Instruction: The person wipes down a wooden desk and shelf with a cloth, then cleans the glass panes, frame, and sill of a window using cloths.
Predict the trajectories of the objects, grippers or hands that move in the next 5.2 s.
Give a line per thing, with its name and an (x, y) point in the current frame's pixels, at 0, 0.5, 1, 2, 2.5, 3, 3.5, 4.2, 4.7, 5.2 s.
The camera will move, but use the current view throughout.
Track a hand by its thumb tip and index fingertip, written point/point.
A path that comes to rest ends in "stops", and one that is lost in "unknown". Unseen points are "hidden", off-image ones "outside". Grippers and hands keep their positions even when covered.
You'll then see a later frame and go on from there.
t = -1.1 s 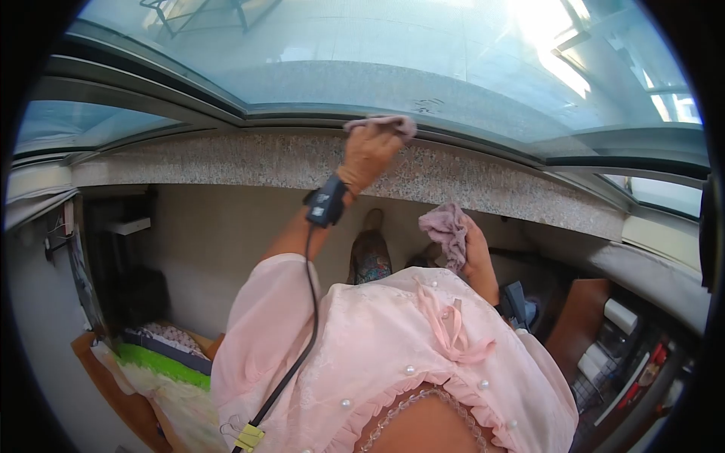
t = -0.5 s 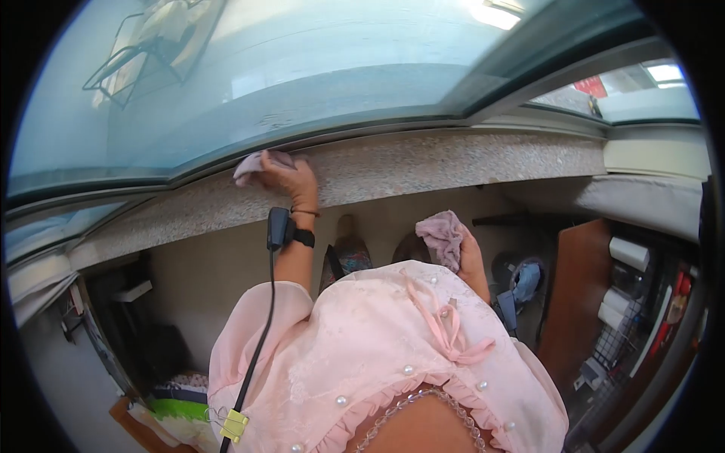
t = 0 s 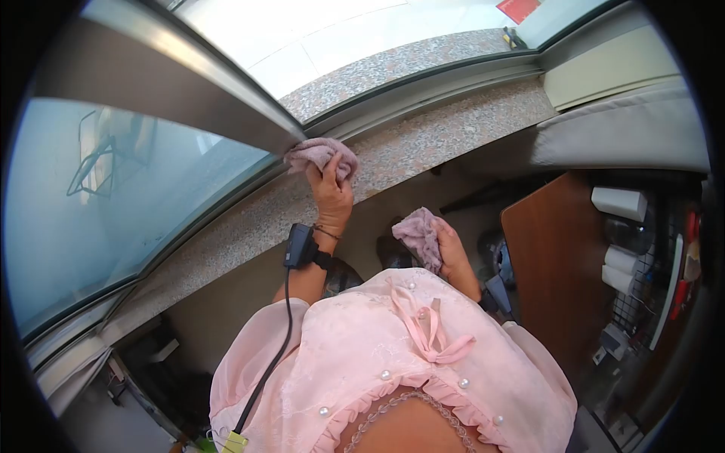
mauve cleaning cloth: (322, 157) (473, 60) (500, 53) (293, 194) (219, 258) (207, 263) (148, 299) (122, 303) (122, 305) (140, 290)
crumpled lilac cloth: (419, 236) (471, 231) (478, 240) (416, 242) (285, 299) (253, 311) (234, 305) (174, 312) (184, 317) (181, 327)
left hand: (339, 170)/(328, 148) (479, 79)/(496, 64) (505, 66)/(515, 60) (292, 224)/(287, 206) (215, 271)/(211, 265) (209, 275)/(206, 269) (148, 295)/(146, 291) (118, 298)/(120, 295) (129, 303)/(121, 300) (142, 299)/(136, 293)
right hand: (432, 220)/(420, 217) (487, 220)/(477, 214) (493, 232)/(485, 226) (435, 229)/(426, 225) (287, 285)/(286, 280) (247, 299)/(249, 295) (225, 294)/(230, 289) (168, 305)/(172, 302) (179, 311)/(184, 307) (177, 324)/(180, 318)

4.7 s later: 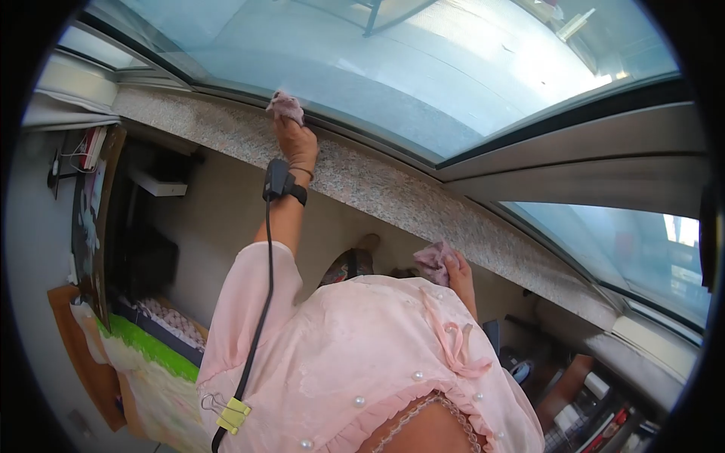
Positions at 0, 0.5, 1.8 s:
mauve cleaning cloth: (284, 109) (387, 152) (280, 128)
crumpled lilac cloth: (434, 262) (424, 270) (311, 214)
left hand: (304, 123)/(295, 103) (361, 158)/(372, 145) (267, 132)/(271, 125)
right hand: (447, 255)/(439, 249) (434, 268)/(430, 259) (314, 209)/(316, 206)

